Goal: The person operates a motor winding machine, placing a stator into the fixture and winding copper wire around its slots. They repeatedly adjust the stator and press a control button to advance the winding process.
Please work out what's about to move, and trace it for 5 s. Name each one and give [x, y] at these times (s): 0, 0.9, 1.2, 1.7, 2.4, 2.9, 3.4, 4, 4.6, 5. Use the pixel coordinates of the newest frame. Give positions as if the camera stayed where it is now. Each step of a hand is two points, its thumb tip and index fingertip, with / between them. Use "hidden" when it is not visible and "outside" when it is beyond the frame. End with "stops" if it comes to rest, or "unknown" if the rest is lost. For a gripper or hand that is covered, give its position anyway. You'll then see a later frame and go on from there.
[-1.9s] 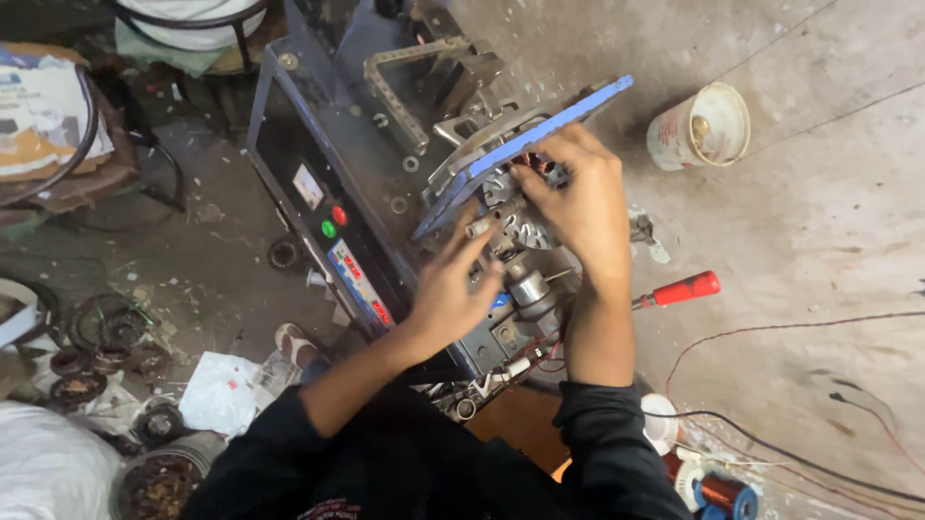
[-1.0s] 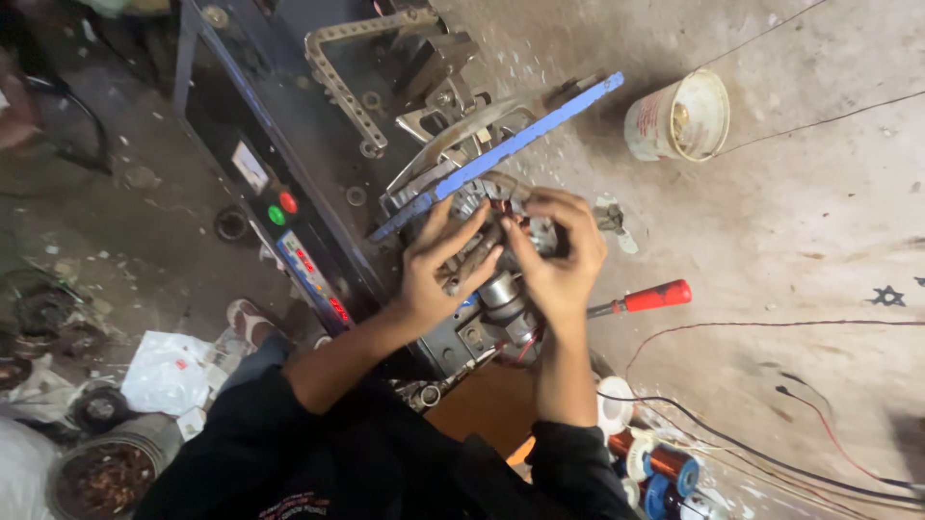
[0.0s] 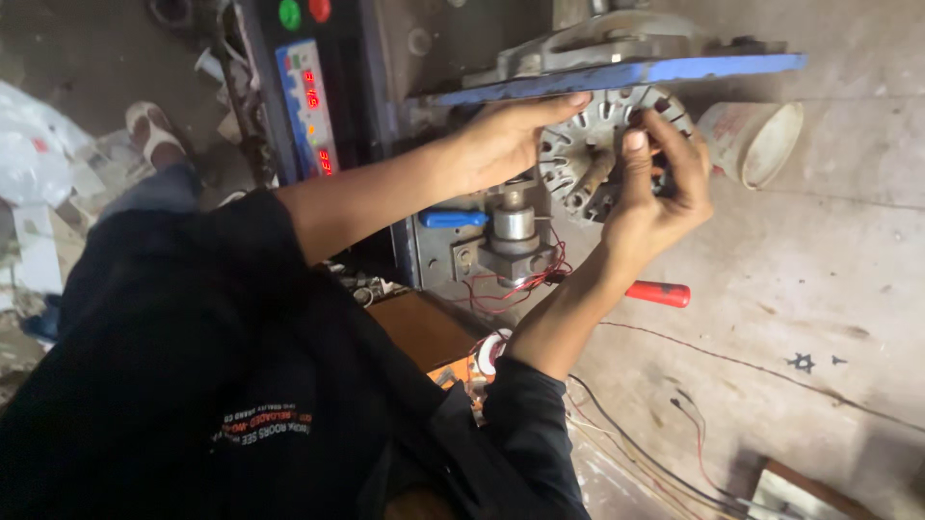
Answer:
slotted metal stator with shaft and copper windings: [610, 155] [620, 138] [613, 130] [614, 139] stops
left hand: [571, 100]/[592, 99] [602, 87]/[622, 75] [528, 136]/[535, 153] [299, 32]/outside [571, 96]/[606, 88] [600, 103]/[618, 90] [596, 106]/[609, 97] [592, 109]/[602, 96] [593, 106]/[606, 94] [600, 108]/[615, 99]
right hand: [628, 130]/[653, 114] [637, 106]/[659, 87] [632, 89]/[655, 78] [633, 93]/[665, 79] [633, 96]/[670, 81] [632, 96]/[669, 77] [635, 98]/[672, 79] [640, 98]/[675, 73] stops

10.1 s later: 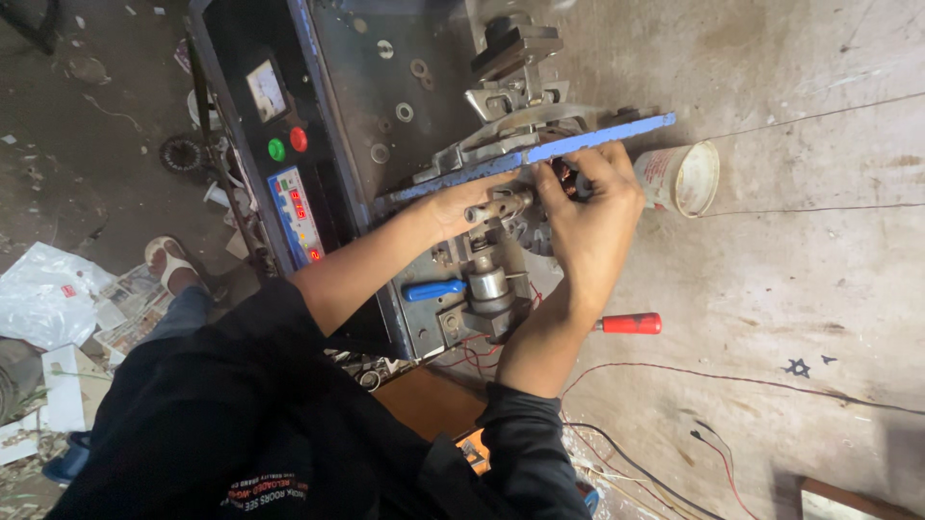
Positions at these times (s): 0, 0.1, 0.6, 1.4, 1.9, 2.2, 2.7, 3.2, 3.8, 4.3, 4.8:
left hand: [509, 173]/[523, 163] [516, 178]/[528, 167] [518, 180]/[529, 168] [514, 178]/[528, 165] [515, 176]/[529, 163] [519, 178]/[529, 167] [516, 180]/[527, 168] [520, 181]/[532, 168] [424, 261]/[450, 260] outside outside

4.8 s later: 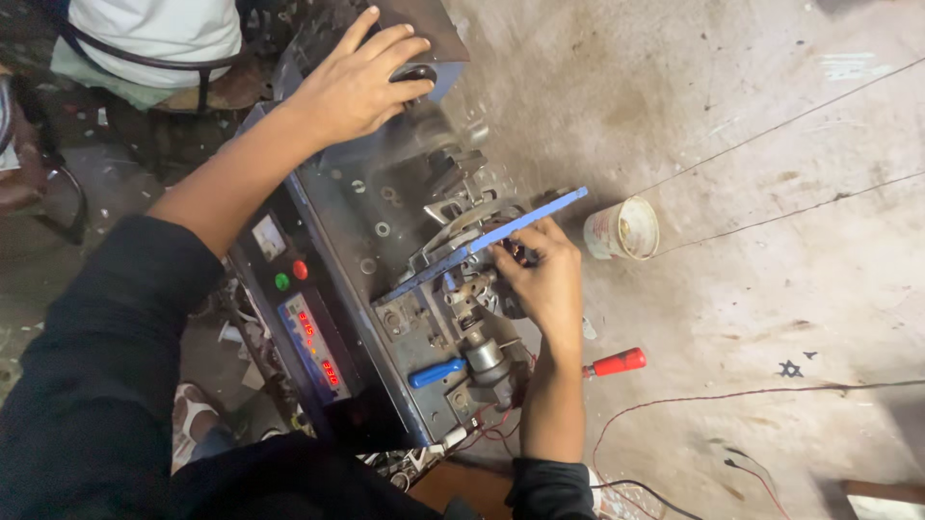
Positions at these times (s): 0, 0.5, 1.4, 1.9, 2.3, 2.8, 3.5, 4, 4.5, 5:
slotted metal stator with shaft and copper windings: [502, 280] [502, 282] [494, 279] [492, 278] [485, 278] [486, 292] [515, 325] [513, 294] [506, 279] [509, 276]
left hand: [395, 115]/[426, 88] [403, 103]/[423, 81] [400, 136]/[377, 136] [456, 315]/[443, 268] [489, 289]/[463, 252] [480, 310]/[480, 274] [485, 309]/[509, 289] [477, 269]/[495, 263] [470, 260]/[491, 255] [473, 256]/[488, 246]
right hand: [495, 252]/[503, 231] [499, 252]/[504, 227] [492, 255]/[498, 230] [495, 251]/[499, 227] [495, 252]/[505, 228] [493, 286]/[501, 263] [520, 319]/[525, 308] [511, 280]/[518, 266] [504, 259]/[510, 245] [504, 255]/[508, 242]

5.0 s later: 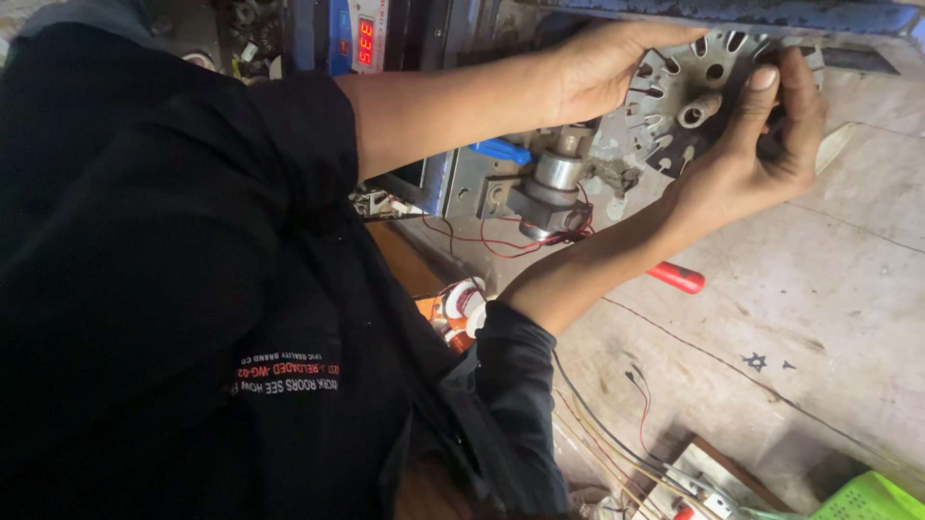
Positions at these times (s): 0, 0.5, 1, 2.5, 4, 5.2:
slotted metal stator with shaft and copper windings: [718, 104] [721, 101] [715, 102] [696, 125] [710, 129] [703, 121]
left hand: [700, 33]/[720, 35] [699, 30]/[720, 32] [604, 91]/[609, 100] [687, 31]/[703, 26] [689, 81]/[705, 63] [690, 78]/[713, 55]
right hand: [767, 71]/[794, 54] [774, 69]/[804, 50] [755, 61]/[786, 58] [770, 76]/[819, 63] [774, 82]/[825, 68] [766, 80]/[815, 69]

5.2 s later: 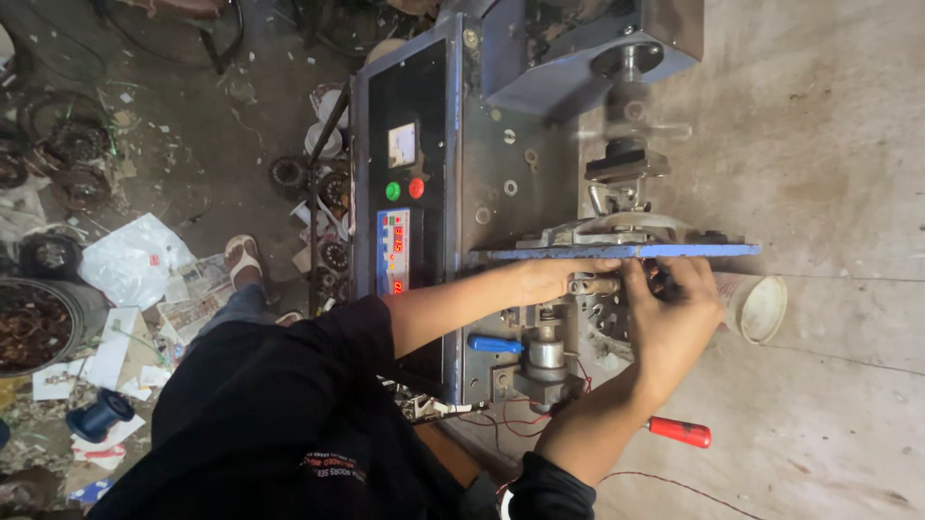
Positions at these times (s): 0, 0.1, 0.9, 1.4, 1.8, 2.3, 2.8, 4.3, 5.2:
left hand: [608, 268]/[622, 253] [608, 268]/[621, 253] [609, 269]/[623, 257] [603, 260]/[615, 251] [594, 269]/[604, 257] [591, 264]/[597, 255] [592, 261]/[600, 257] [588, 263]/[599, 255] [596, 271]/[609, 258]

